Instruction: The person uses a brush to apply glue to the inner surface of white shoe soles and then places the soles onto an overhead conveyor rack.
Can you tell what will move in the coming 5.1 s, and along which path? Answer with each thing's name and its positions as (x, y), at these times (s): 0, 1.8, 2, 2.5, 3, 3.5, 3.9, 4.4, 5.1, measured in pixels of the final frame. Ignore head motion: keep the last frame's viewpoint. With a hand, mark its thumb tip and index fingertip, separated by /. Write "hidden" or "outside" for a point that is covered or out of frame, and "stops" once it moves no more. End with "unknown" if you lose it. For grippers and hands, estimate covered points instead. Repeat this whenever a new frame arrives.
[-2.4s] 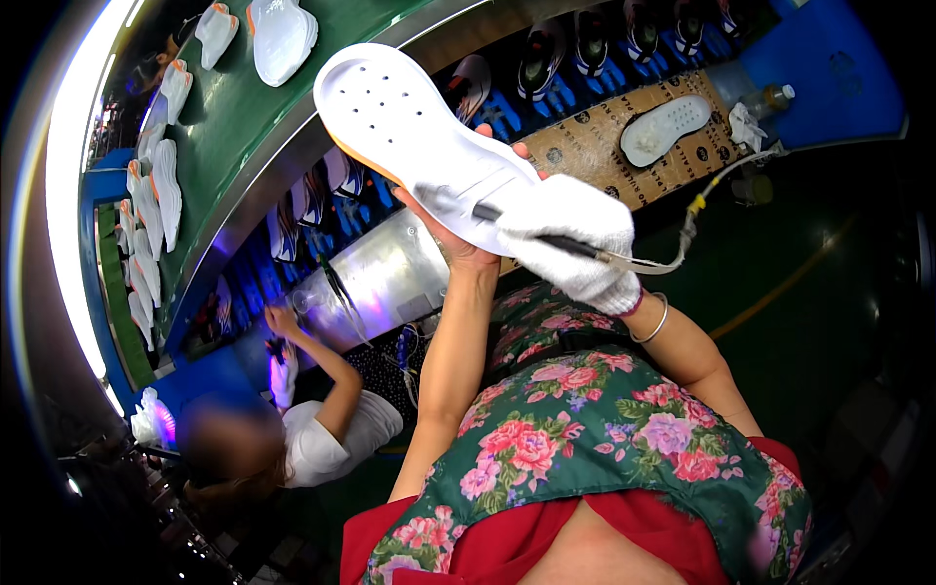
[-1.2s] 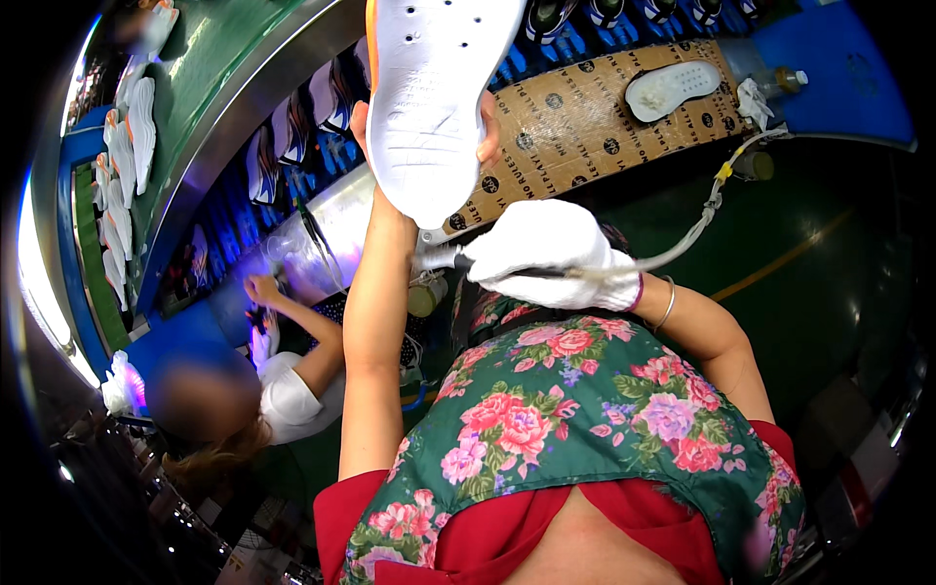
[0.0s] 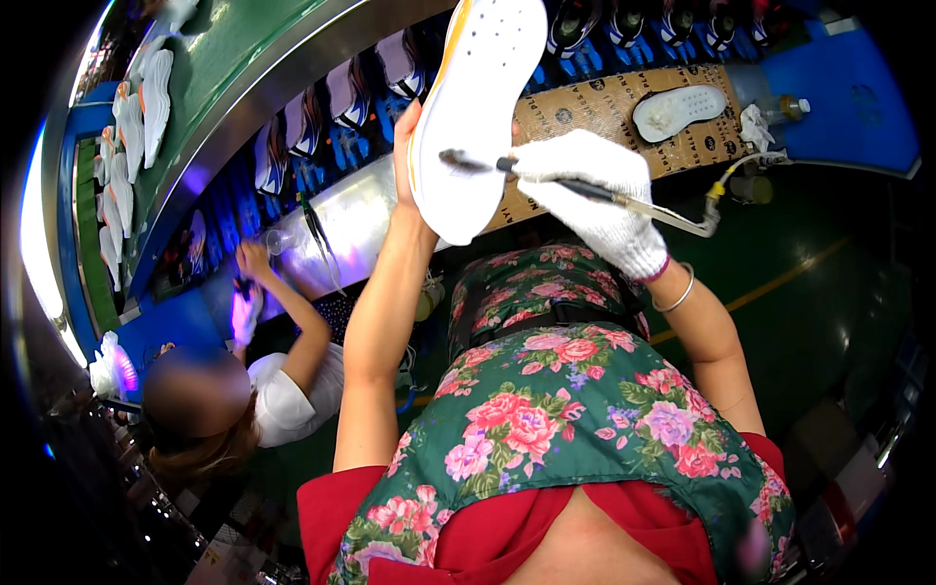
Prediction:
glue brush with hose: (515, 167) (516, 190) (507, 193) (522, 189) (516, 137) (486, 161) (448, 177) (441, 124) (404, 170)
white sole with orange trim: (472, 114) (212, 45) (223, 26) (231, 30) stops
white sole with orange trim: hidden (148, 135) (148, 135) (160, 153) (233, 289) (450, 229) (432, 195) (471, 176) (403, 167)
left hand: (399, 101)/(491, 83) (252, 51)/(172, 76) (273, 15)/(184, 33) (172, 149)/(160, 154) (186, 338)/(180, 316) (396, 179)/(446, 148) (378, 194)/(462, 147) (409, 173)/(499, 127) (348, 181)/(426, 129)
right hand: (535, 184)/(529, 166) (530, 189)/(526, 177) (521, 191)/(518, 179) (535, 186)/(532, 173) (537, 139)/(531, 119) (514, 163)/(507, 140) (473, 191)/(468, 171) (479, 162)/(459, 148) (448, 205)/(423, 190)

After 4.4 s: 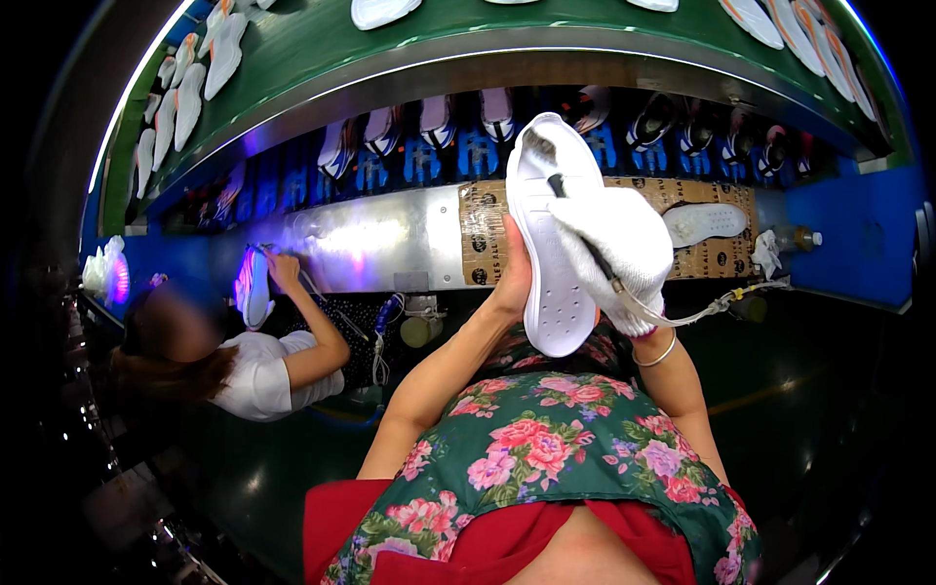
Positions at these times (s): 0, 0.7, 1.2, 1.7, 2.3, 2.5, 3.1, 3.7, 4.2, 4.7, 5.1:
glue brush with hose: (557, 186) (512, 211) (497, 270) (512, 244) (518, 258) (506, 274) (508, 276) (595, 210) (541, 241) (553, 194) (568, 173)
white sole with orange trim: (553, 234) (493, 205) (467, 169) (462, 139) (517, 151) (539, 166) (553, 219) (541, 212) (524, 221) (520, 193) (553, 198)
left hand: (496, 212)/(574, 198) (431, 197)/(511, 177) (404, 176)/(520, 172) (379, 151)/(493, 133) (428, 105)/(551, 135) (477, 109)/(565, 151) (589, 182)/(559, 205) (536, 188)/(578, 196) (452, 196)/(526, 193) (463, 206)/(537, 182) (514, 221)/(573, 206)
right hand: (573, 227)/(568, 212) (536, 252)/(526, 234) (523, 293)/(514, 277) (525, 284)/(517, 269) (530, 299)/(524, 288) (521, 314)/(510, 304) (527, 307)/(518, 296) (610, 228)/(612, 210) (556, 269)/(558, 255) (564, 246)/(567, 214) (569, 241)/(571, 204)

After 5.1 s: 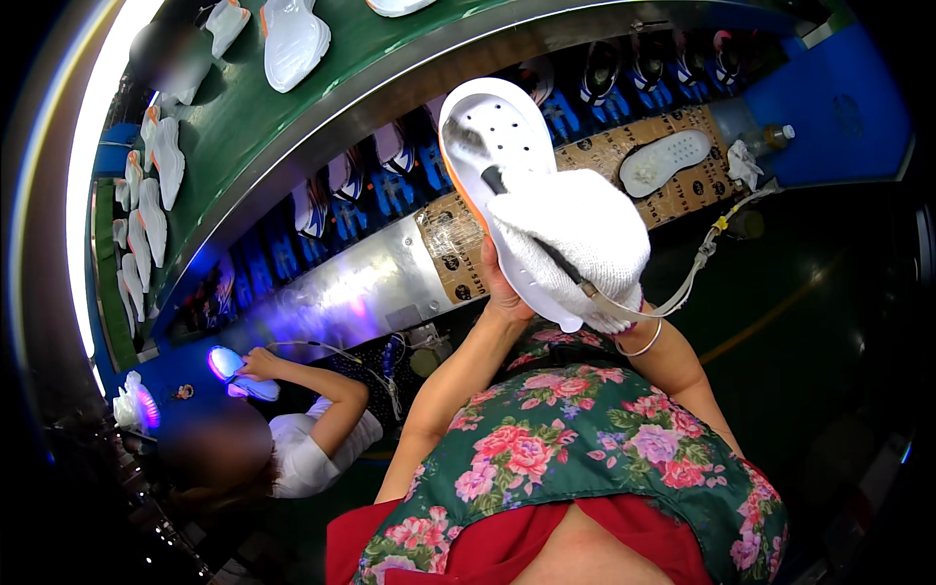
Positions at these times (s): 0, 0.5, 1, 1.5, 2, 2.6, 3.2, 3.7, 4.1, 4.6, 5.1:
glue brush with hose: (494, 180) (486, 194) (462, 215) (473, 249) (454, 295) (461, 288) (449, 337) (438, 298) (494, 153) (443, 342) (509, 280)
white sole with orange trim: (505, 197) (478, 181) (449, 165) (407, 171) (409, 171) (451, 180) (475, 184) (429, 172) (457, 198) (412, 186) (303, 245)
left hand: (477, 232)/(532, 194) (448, 212)/(505, 173) (408, 198)/(492, 149) (359, 209)/(451, 148) (350, 208)/(439, 138) (343, 196)/(478, 164) (349, 191)/(467, 158) (332, 187)/(455, 143) (385, 200)/(467, 170) (341, 202)/(429, 159) (251, 311)/(316, 190)
right hand: (521, 243)/(505, 210) (507, 238)/(499, 206) (490, 256)/(482, 231) (494, 279)/(485, 260) (481, 311)/(469, 299) (490, 313)/(471, 310) (482, 350)/(463, 344) (467, 321)/(458, 309) (517, 183)/(507, 161) (470, 347)/(457, 335) (527, 286)/(518, 271)

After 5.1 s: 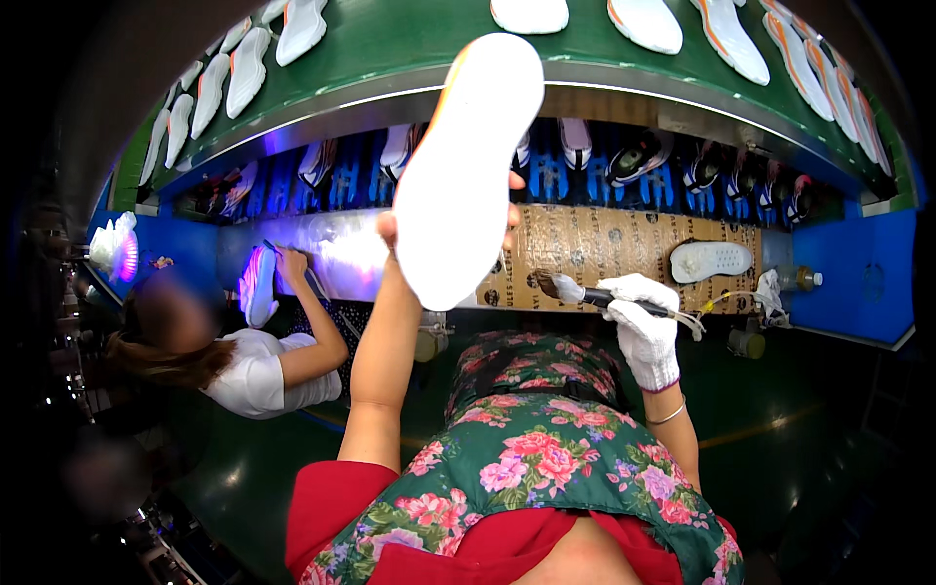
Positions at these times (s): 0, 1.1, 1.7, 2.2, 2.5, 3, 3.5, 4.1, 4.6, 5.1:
glue brush with hose: (597, 297) (562, 287) (576, 262) (555, 264) (566, 260) (597, 191) (560, 219) (539, 251) (497, 306) (522, 278)
white sole with orange trim: (465, 173) (426, 20) stops
white sole with orange trim: (301, 28) hidden (292, 150) (495, 298) (530, 283) (562, 262) (542, 252) (496, 220) (473, 196) (486, 179)
left hand: (366, 204)/(486, 134) (385, 10)/(361, 2) (223, 207)/(221, 208) (475, 215)/(503, 207) (481, 248)/(569, 265) (502, 234)/(593, 238) (473, 220)/(565, 217) (421, 197)/(528, 184) (404, 181)/(515, 175) (413, 153)/(530, 162)
right hand: (609, 308)/(608, 292) (574, 292)/(575, 279) (593, 267)/(592, 253) (574, 280)/(575, 261) (574, 280)/(579, 262) (602, 234)/(602, 209) (572, 263)/(571, 239) (544, 299)/(540, 282) (514, 339)/(506, 327) (531, 320)/(525, 305)

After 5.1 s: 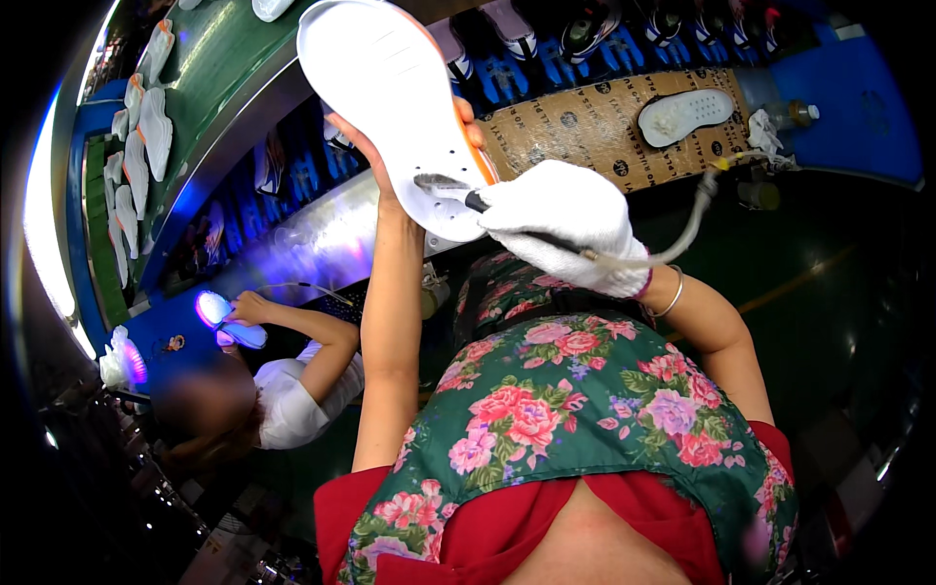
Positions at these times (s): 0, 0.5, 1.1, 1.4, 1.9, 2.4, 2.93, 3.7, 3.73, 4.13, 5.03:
glue brush with hose: (477, 202) (471, 230) (475, 238) (518, 154) (500, 188) (477, 148) (479, 122) (460, 134) (448, 149) (423, 204) (433, 238)
white sole with orange trim: (398, 114) (451, 125) (496, 142) (465, 146) (469, 180) (465, 162) (494, 148) (447, 115) (443, 114) (395, 109) (391, 110)
left hand: (319, 125)/(443, 74) (368, 87)/(496, 83) (477, 89)/(504, 115) (430, 121)/(491, 115) (382, 180)/(458, 148) (401, 184)/(470, 135) (447, 169)/(515, 133) (394, 145)/(477, 91) (393, 144)/(478, 91) (355, 147)/(452, 85) (304, 138)/(431, 69)
right hand: (506, 243)/(491, 231) (501, 267)/(482, 258) (502, 257)/(489, 246) (541, 170)/(536, 147) (524, 212)/(519, 193) (509, 188)/(495, 163) (516, 164)/(508, 132) (486, 186)/(475, 162) (480, 194)/(468, 171) (460, 238)/(445, 222) (465, 269)/(445, 263)

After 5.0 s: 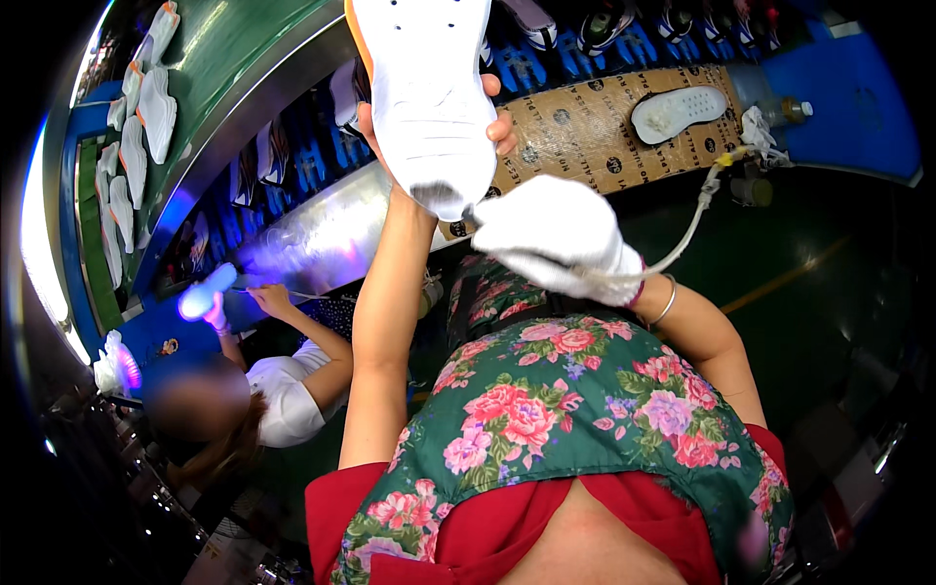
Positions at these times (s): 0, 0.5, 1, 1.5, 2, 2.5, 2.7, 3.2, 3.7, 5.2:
glue brush with hose: (472, 215) (470, 237) (462, 248) (454, 219) (493, 144) (453, 214) (447, 272) (513, 173) (512, 179) (456, 185)
white sole with orange trim: (429, 91) (467, 82) (484, 81) (441, 85) (452, 114) (418, 122) (396, 112) (207, 89) (172, 64) (172, 64)
white sole with orange trim: hidden hidden hidden hidden (136, 135) (136, 135) (136, 135) (136, 135) (136, 135) (410, 247)
left hand: (337, 114)/(472, 54) (341, 98)/(504, 77) (352, 85)/(483, 65) (340, 94)/(488, 60) (381, 122)/(463, 90) (365, 134)/(451, 98) (344, 129)/(424, 84) (161, 143)/(233, 26) (256, 45)/(197, 56) (394, 185)/(437, 162)
right hand: (502, 246)/(487, 238) (501, 273)/(482, 263) (497, 267)/(478, 256) (483, 252)/(475, 238) (520, 164)/(515, 146) (488, 229)/(473, 222) (482, 278)/(472, 263) (532, 176)/(525, 157) (529, 178)/(525, 164) (483, 203)/(470, 178)

